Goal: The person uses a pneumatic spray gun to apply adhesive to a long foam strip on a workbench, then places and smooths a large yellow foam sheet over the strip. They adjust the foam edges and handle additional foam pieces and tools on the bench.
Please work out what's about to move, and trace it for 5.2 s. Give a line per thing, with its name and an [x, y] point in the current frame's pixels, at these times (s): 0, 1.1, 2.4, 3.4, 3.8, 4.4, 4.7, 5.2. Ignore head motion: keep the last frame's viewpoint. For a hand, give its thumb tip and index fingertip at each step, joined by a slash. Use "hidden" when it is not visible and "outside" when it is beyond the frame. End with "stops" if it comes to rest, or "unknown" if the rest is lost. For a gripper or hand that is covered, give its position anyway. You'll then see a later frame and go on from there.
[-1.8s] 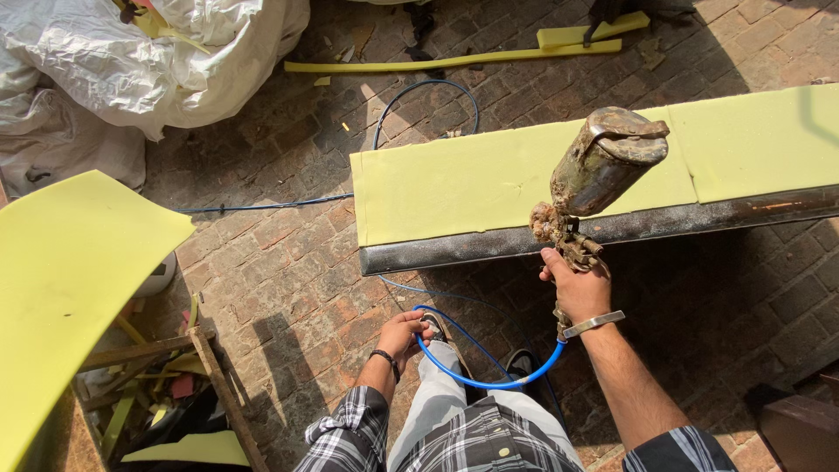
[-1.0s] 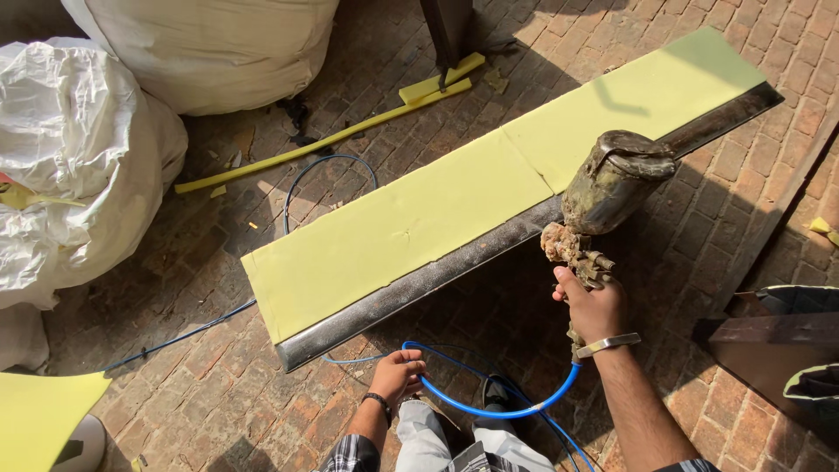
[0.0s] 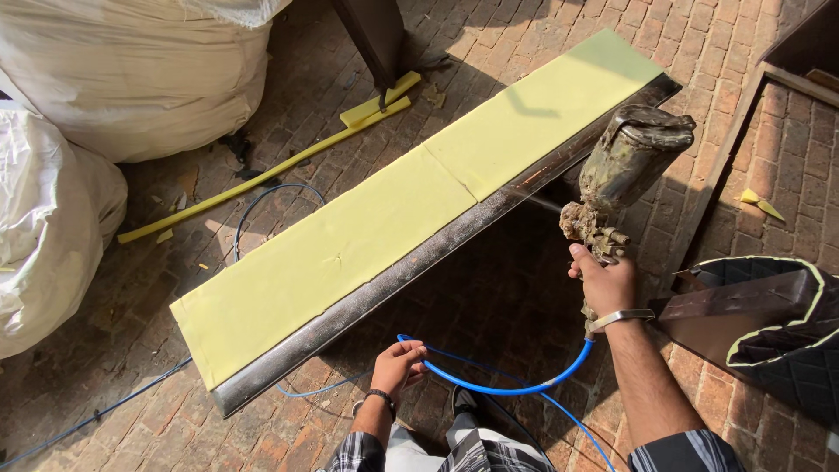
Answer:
metal pneumatic spray gun: [616, 181] [660, 148] [733, 95] [767, 29] outside outside [661, 22] [573, 83]
blue air hose: [505, 391] [509, 339] [562, 268] [603, 207] [636, 165] [634, 174] [615, 205] [564, 278]
left hand: [420, 352]/[420, 348] [453, 290]/[453, 286] [501, 234]/[501, 230] [527, 187]/[530, 186] [544, 175]/[544, 181] [538, 180]/[543, 186] [524, 206]/[524, 208] [472, 269]/[472, 267]
right hand: [573, 250]/[572, 259] [607, 209]/[607, 216] [677, 150]/[675, 157] [711, 88]/[710, 93] [702, 38]/[703, 51] [669, 53]/[674, 69] [634, 81]/[638, 92] [564, 143]/[568, 154]

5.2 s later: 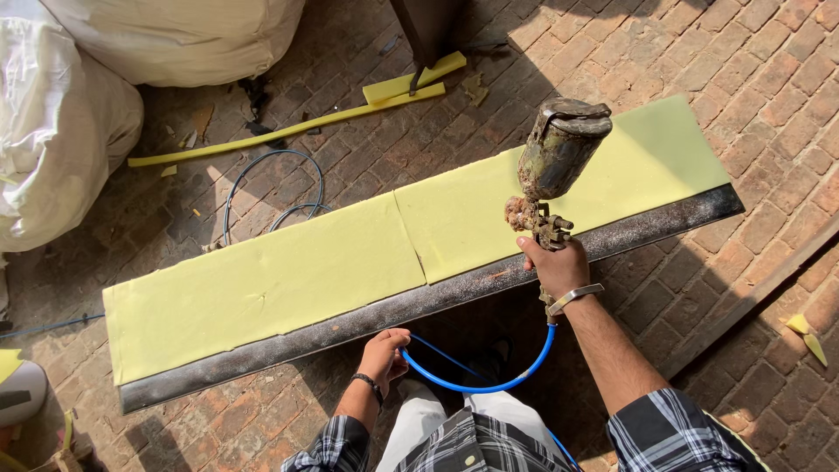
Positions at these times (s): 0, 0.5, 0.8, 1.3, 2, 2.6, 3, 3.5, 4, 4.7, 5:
metal pneumatic spray gun: [553, 172] [473, 221] [532, 241] [584, 241] [631, 228] [736, 171] [744, 174] [820, 124] [800, 104] outside outside
blue air hose: [481, 389] [446, 437] [465, 441] [492, 433] [572, 432] [593, 377] [618, 373] [639, 328] [625, 313] [643, 309] [635, 324]
left hand: [404, 337]/[407, 334] [382, 361]/[383, 356] [405, 356]/[406, 350] [415, 350]/[417, 345] [486, 339]/[489, 336] [489, 321]/[492, 318] [508, 309]/[510, 307] [527, 285]/[529, 286] [516, 270]/[520, 274] [532, 281]/[534, 289] [528, 284]/[532, 289]
right hand: [523, 242]/[525, 254] [458, 294]/[462, 302] [505, 303]/[512, 314] [539, 306]/[542, 316] [605, 289]/[608, 302] [673, 235]/[671, 239] [687, 240]/[686, 250] [746, 197]/[748, 204] [722, 174]/[716, 182] [761, 172]/[764, 187] [761, 197]/[765, 212]

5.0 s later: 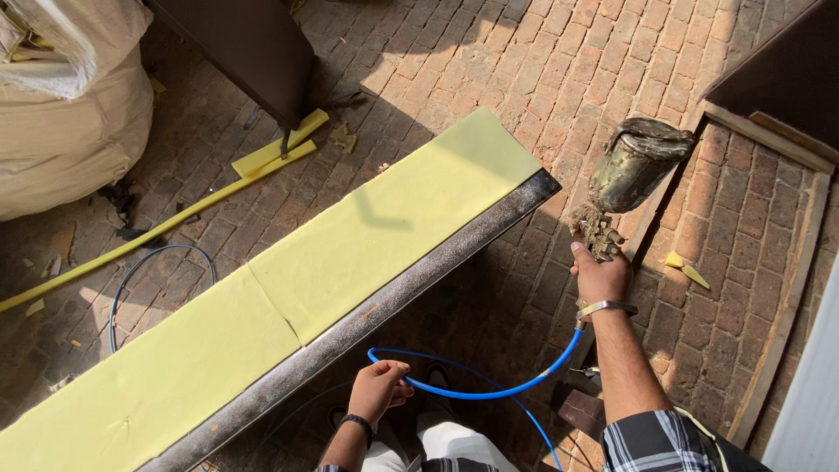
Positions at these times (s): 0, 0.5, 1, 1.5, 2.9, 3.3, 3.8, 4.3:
metal pneumatic spray gun: [624, 185] [562, 269] [412, 351] [274, 438] outside outside outside outside
blue air hose: [498, 393] outside outside outside outside outside outside outside
left hand: [401, 368]/[407, 371] [377, 401]/[385, 404] outside outside outside outside outside outside
right hand: [579, 247]/[587, 260] [526, 331]/[528, 337] [396, 427]/[399, 431] outside outside outside outside outside

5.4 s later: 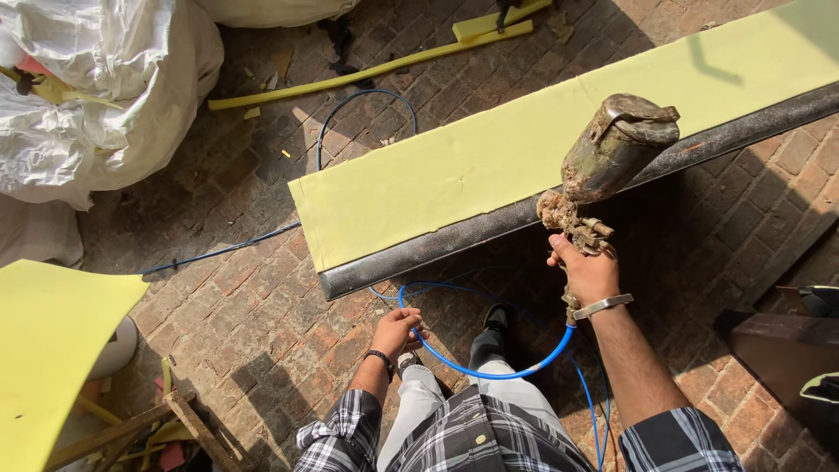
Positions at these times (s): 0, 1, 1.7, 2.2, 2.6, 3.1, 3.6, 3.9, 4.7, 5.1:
metal pneumatic spray gun: [600, 172] [685, 116] [723, 112] [741, 131] [770, 136] [777, 161] [558, 221] [486, 250] [636, 306] [758, 389]
blue air hose: [498, 376] [554, 334] [556, 326] [567, 327] [567, 321] [568, 338] [490, 408] [436, 429] [430, 389] [469, 375]
left hand: [416, 317]/[419, 312] [459, 287]/[461, 287] [461, 286]/[464, 285] [472, 284]/[471, 283] [478, 277]/[476, 275] [481, 274]/[480, 275] [418, 323]/[422, 324] [385, 348]/[389, 343] [424, 286]/[427, 286] [477, 264]/[478, 263]
right hand: [556, 238]/[557, 240] [615, 198]/[618, 201] [636, 191]/[635, 195] [655, 204]/[659, 210] [672, 210]/[674, 217] [673, 226]/[672, 230] [527, 289]/[528, 294] [475, 312]/[482, 305] [558, 334]/[565, 330] [634, 368]/[645, 371]

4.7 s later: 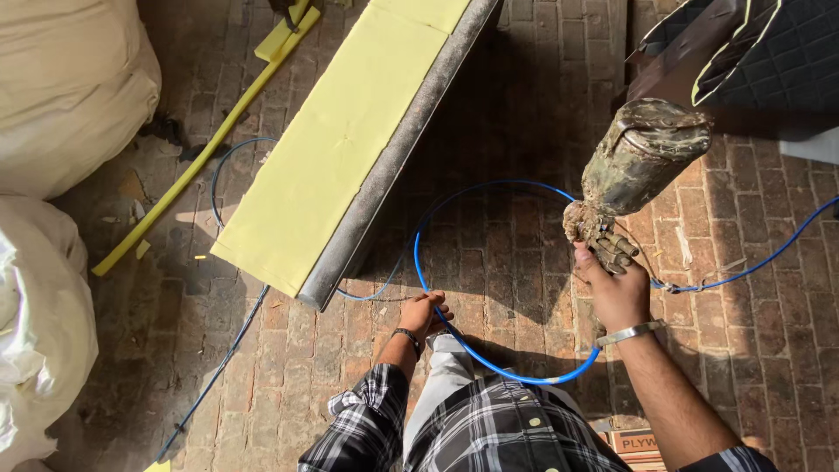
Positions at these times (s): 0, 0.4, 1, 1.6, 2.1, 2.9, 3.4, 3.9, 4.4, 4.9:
metal pneumatic spray gun: [627, 181] [756, 174] outside outside outside outside outside outside outside hidden
blue air hose: [514, 376] [535, 339] [643, 412] outside outside outside outside hidden hidden hidden
large yellow foam sheet: [157, 467] [157, 467] [157, 467] [157, 467] [157, 467] [157, 467] [157, 467] [157, 467] outside outside
left hand: [440, 297]/[442, 295] [469, 246]/[468, 245] [637, 299]/[635, 301] outside outside outside outside outside outside outside
right hand: [581, 250]/[582, 243] [655, 230]/[663, 227] outside outside outside outside outside outside outside outside

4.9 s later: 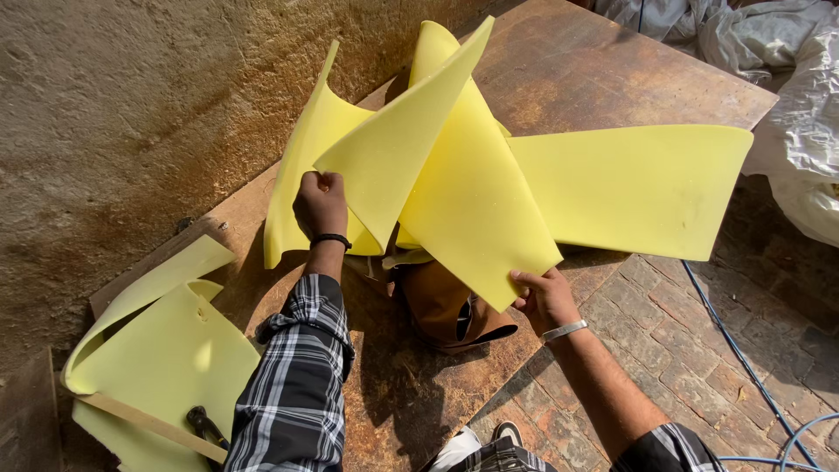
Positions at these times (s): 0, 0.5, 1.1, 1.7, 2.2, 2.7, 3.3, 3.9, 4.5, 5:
large yellow foam sheet: [518, 184] [546, 165] [619, 172] [788, 178] [718, 228] outside outside outside outside outside
smaller folded yellow foam sheet: [374, 151] [309, 173] [369, 178] [369, 178] [369, 178] hidden hidden hidden hidden hidden
left hand: [329, 173]/[326, 184] [258, 250]/[237, 246] [556, 242]/[554, 239] [678, 284]/[684, 273] [555, 209]/[557, 205] [721, 201]/[728, 200] outside outside outside outside
right hand: [519, 271]/[520, 260] [652, 265]/[641, 261] [627, 295]/[594, 301] outside outside/[820, 334] outside outside outside unknown

